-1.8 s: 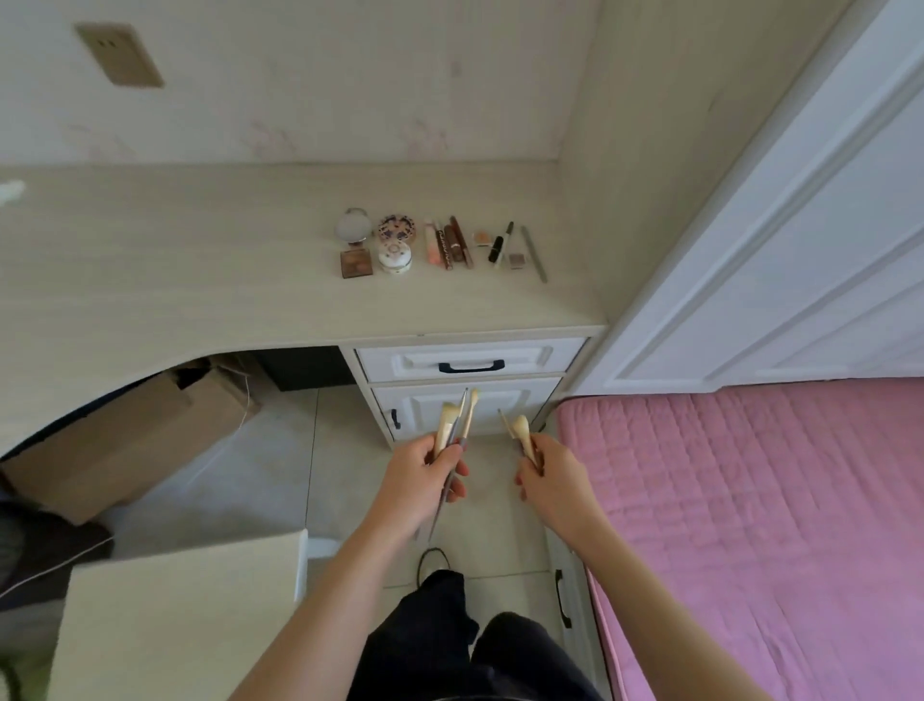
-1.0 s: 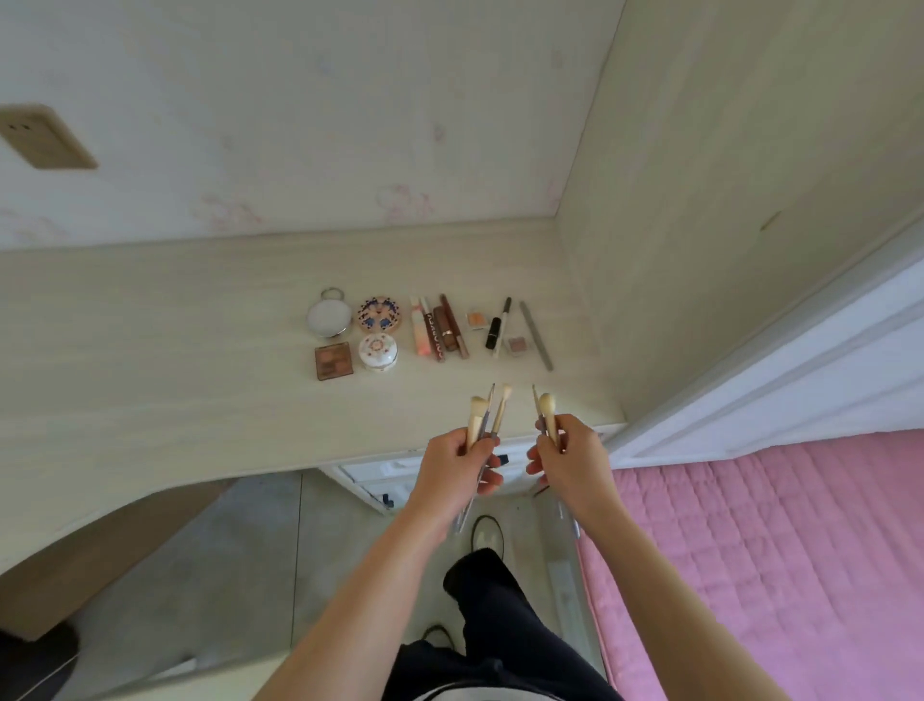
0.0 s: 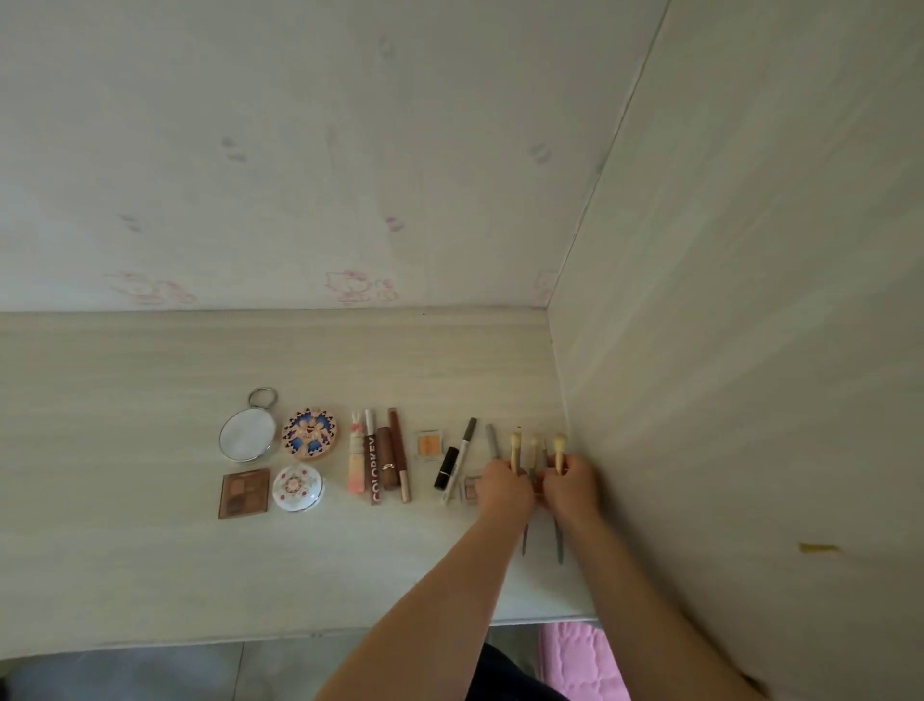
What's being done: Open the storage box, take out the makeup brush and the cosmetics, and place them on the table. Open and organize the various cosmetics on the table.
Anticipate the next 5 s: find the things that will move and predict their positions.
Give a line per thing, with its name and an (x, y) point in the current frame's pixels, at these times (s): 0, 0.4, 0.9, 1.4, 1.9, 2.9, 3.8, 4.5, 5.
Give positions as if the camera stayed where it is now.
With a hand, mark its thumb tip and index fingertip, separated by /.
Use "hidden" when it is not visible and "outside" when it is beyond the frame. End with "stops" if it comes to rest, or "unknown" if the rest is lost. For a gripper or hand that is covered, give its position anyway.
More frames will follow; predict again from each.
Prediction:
round silver-white compact with ring: (247, 434) (247, 434) (247, 434) (247, 434) (247, 434) (247, 434) (240, 421) (68, 397) outside
left hand: (521, 476)/(525, 478) (531, 465)/(518, 455) (511, 464)/(516, 454) (472, 473)/(483, 464) (325, 450)/(342, 439) (223, 440)/(234, 422) (217, 424)/(225, 410) (58, 406)/(76, 377) outside
right hand: (543, 478)/(538, 467) (552, 457)/(547, 454) (559, 452)/(541, 461) (528, 445)/(524, 430) (409, 440)/(408, 421) (248, 441)/(287, 407) (243, 426)/(270, 400) (111, 393)/(116, 373) outside

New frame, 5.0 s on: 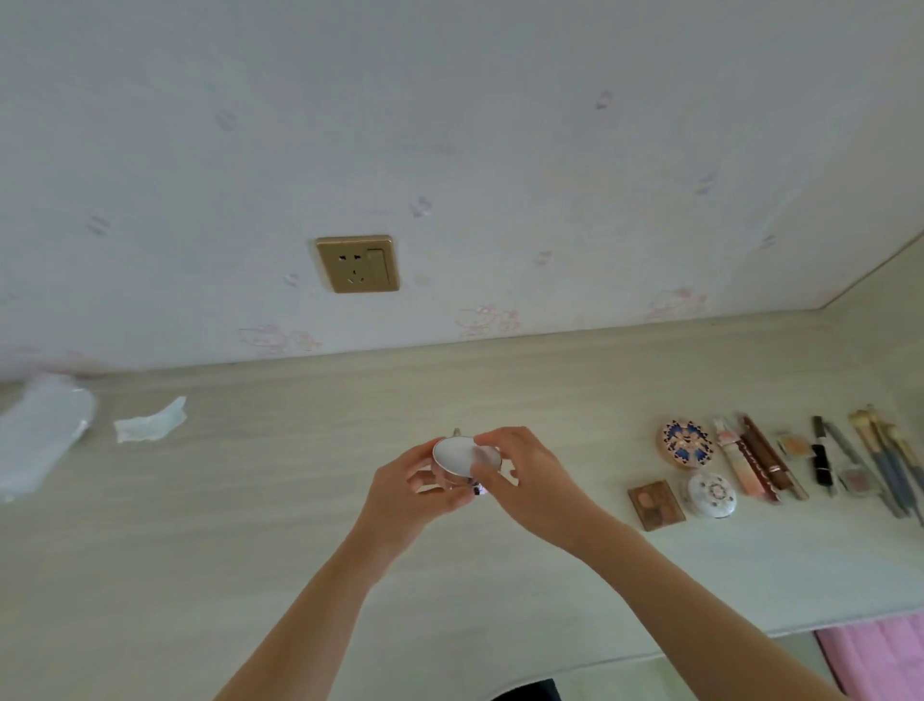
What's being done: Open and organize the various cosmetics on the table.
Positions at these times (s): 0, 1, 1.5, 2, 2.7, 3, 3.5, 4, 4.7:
round silver-white compact with ring: (465, 460) (438, 484) (439, 562) (434, 561) (436, 563) (432, 560) (435, 562) (430, 572) (434, 576)
left hand: (473, 496)/(460, 445) (441, 520)/(424, 456) (443, 594)/(431, 527) (438, 588)/(428, 530) (435, 589)/(426, 524) (438, 589)/(427, 530) (444, 588)/(428, 514) (439, 601)/(422, 504) (420, 591)/(418, 571)
right hand: (474, 459)/(473, 437) (436, 513)/(420, 460) (436, 587)/(425, 543) (434, 582)/(426, 549) (439, 582)/(425, 551) (448, 538)/(426, 516) (444, 547)/(420, 529) (443, 558)/(412, 545) (436, 555)/(417, 537)

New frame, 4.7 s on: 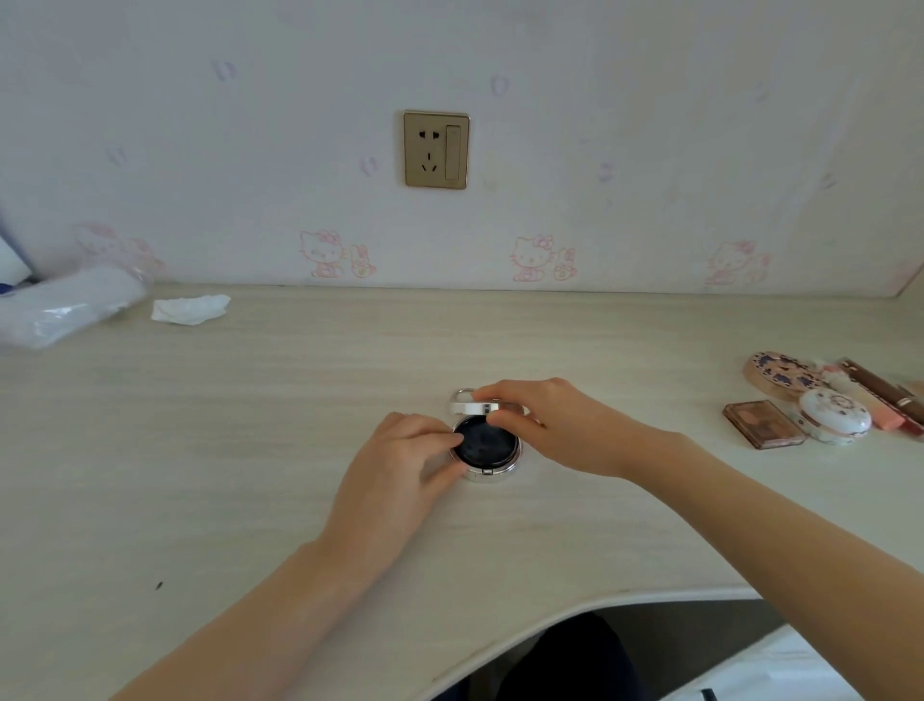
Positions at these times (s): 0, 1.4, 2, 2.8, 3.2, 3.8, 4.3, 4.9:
round silver-white compact with ring: (487, 441) (481, 434) (441, 365) (422, 326) stops
left hand: (466, 466)/(465, 441) (468, 468)/(462, 422) (428, 382)/(433, 360) (410, 341)/(413, 323) (405, 352)/(401, 320) (581, 406)/(587, 384) (723, 387)/(724, 380) (772, 364)/(723, 376)
right hand: (492, 408)/(468, 395) (493, 459)/(497, 422) (454, 378)/(452, 365) (437, 338)/(438, 323) (457, 346)/(460, 320) (658, 406)/(647, 372) (809, 376)/(809, 366) (803, 372)/(827, 381)

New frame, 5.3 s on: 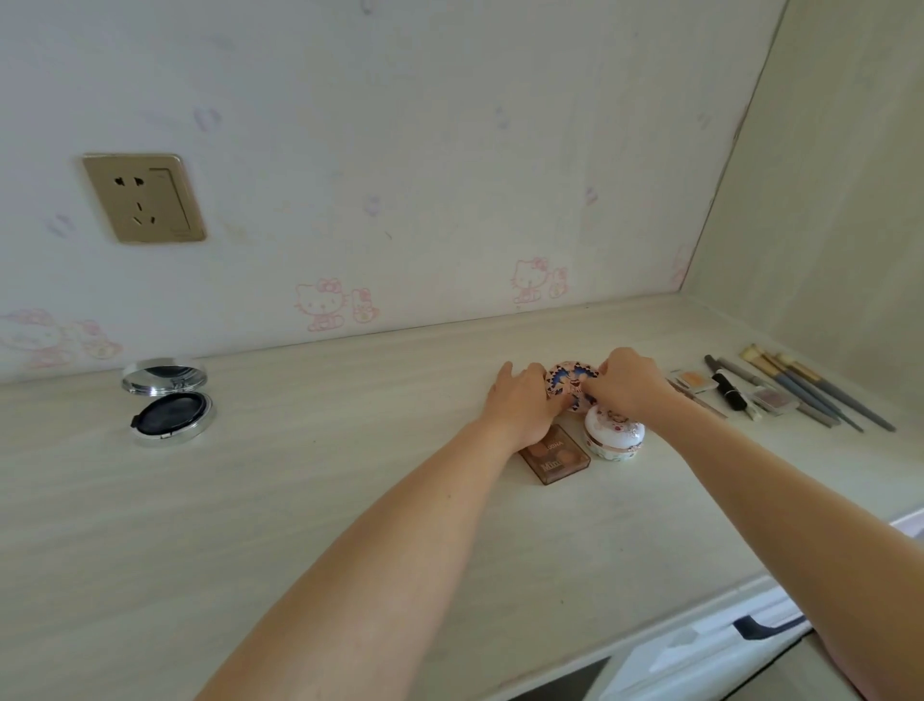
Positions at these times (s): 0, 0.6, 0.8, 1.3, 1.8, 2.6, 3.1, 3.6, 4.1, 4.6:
rose-gold compact with blue pattern: (570, 384) (556, 356) (517, 360) (353, 443) (224, 523) (220, 542) (229, 537) (226, 554) (227, 551) (229, 545)
left hand: (568, 390)/(541, 378) (542, 359)/(531, 330) (503, 363)/(492, 332) (345, 477)/(335, 409) (210, 549)/(219, 485) (208, 596)/(226, 503) (228, 586)/(222, 515) (238, 616)/(213, 483) (250, 594)/(187, 502) (241, 590)/(190, 529)
right hand: (592, 382)/(609, 390) (569, 347)/(582, 330) (541, 351)/(547, 337) (391, 433)/(390, 429) (257, 501)/(252, 497) (200, 603)/(235, 518) (231, 569)/(226, 511) (256, 502)/(230, 499) (245, 485)/(225, 489) (244, 458)/(234, 477)

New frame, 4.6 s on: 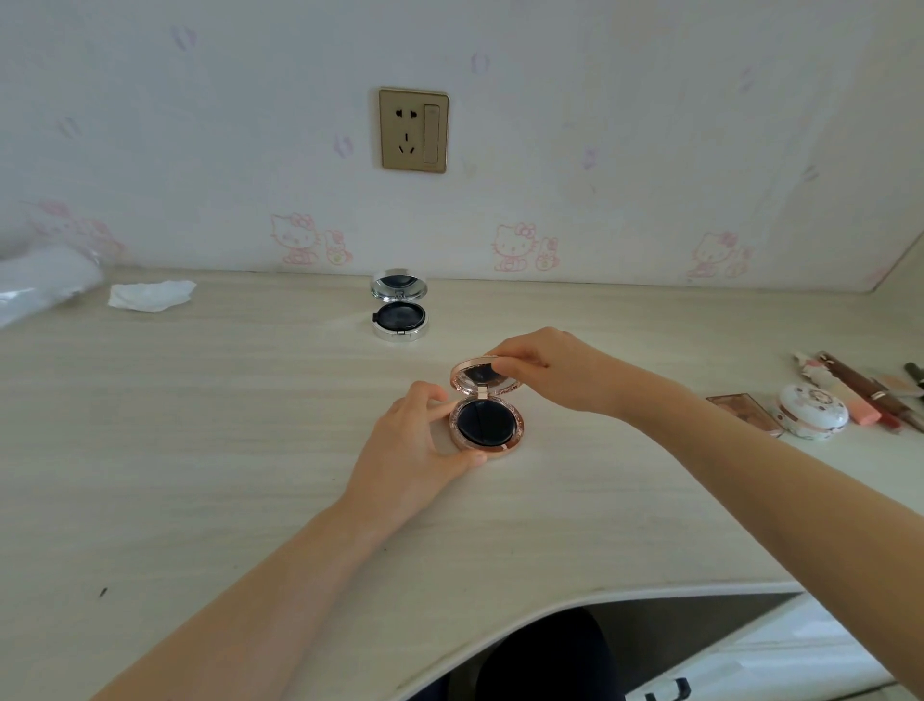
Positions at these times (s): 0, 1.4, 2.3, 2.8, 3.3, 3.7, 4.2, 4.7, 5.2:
rose-gold compact with blue pattern: (487, 421) (484, 415) (467, 330) (463, 321) stops
left hand: (485, 457)/(450, 403) (488, 442)/(485, 399) (470, 360)/(468, 333) (475, 354)/(462, 314) (471, 354)/(467, 322) (529, 366)/(528, 341) (696, 402)/(694, 381) (800, 422)/(764, 376) (826, 427)/(789, 394)
right hand: (496, 358)/(480, 372) (483, 440)/(507, 375) (466, 343)/(482, 299) (463, 333)/(486, 284) (488, 339)/(502, 293) (581, 367)/(578, 327) (783, 405)/(774, 372) (824, 421)/(827, 374) (818, 420)/(815, 377)

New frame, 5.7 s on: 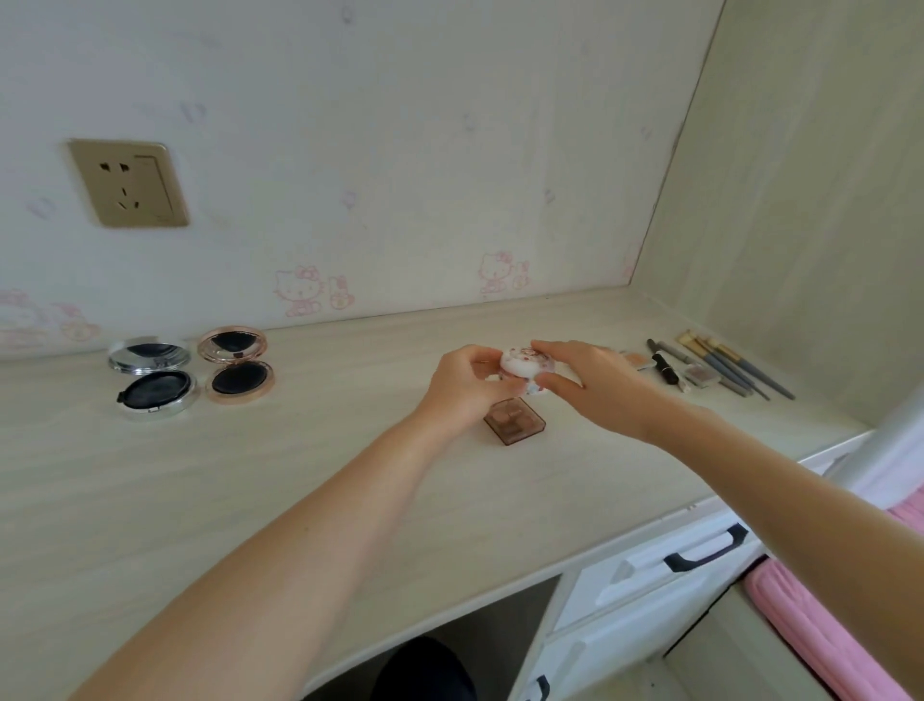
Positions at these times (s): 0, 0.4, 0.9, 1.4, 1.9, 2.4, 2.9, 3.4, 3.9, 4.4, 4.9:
white ornate round compact: (525, 369) (449, 365) (324, 403) (261, 443) (253, 457) (263, 481) (259, 498) (262, 493) (261, 493) (258, 493) (283, 461)
left hand: (527, 385)/(506, 358) (437, 378)/(439, 355) (313, 417)/(318, 385) (259, 473)/(264, 428) (253, 489)/(259, 441) (263, 508)/(240, 437) (258, 529)/(233, 466) (259, 532)/(230, 473) (259, 534)/(234, 484) (260, 526)/(247, 486) (282, 483)/(280, 441)
right hand: (536, 372)/(532, 338) (465, 373)/(454, 339) (338, 410)/(336, 374) (240, 467)/(249, 417) (253, 457)/(245, 441) (262, 465)/(252, 456) (240, 483)/(236, 458) (253, 443)/(272, 451) (256, 433)/(256, 417) (269, 510)/(298, 434) (285, 481)/(306, 416)

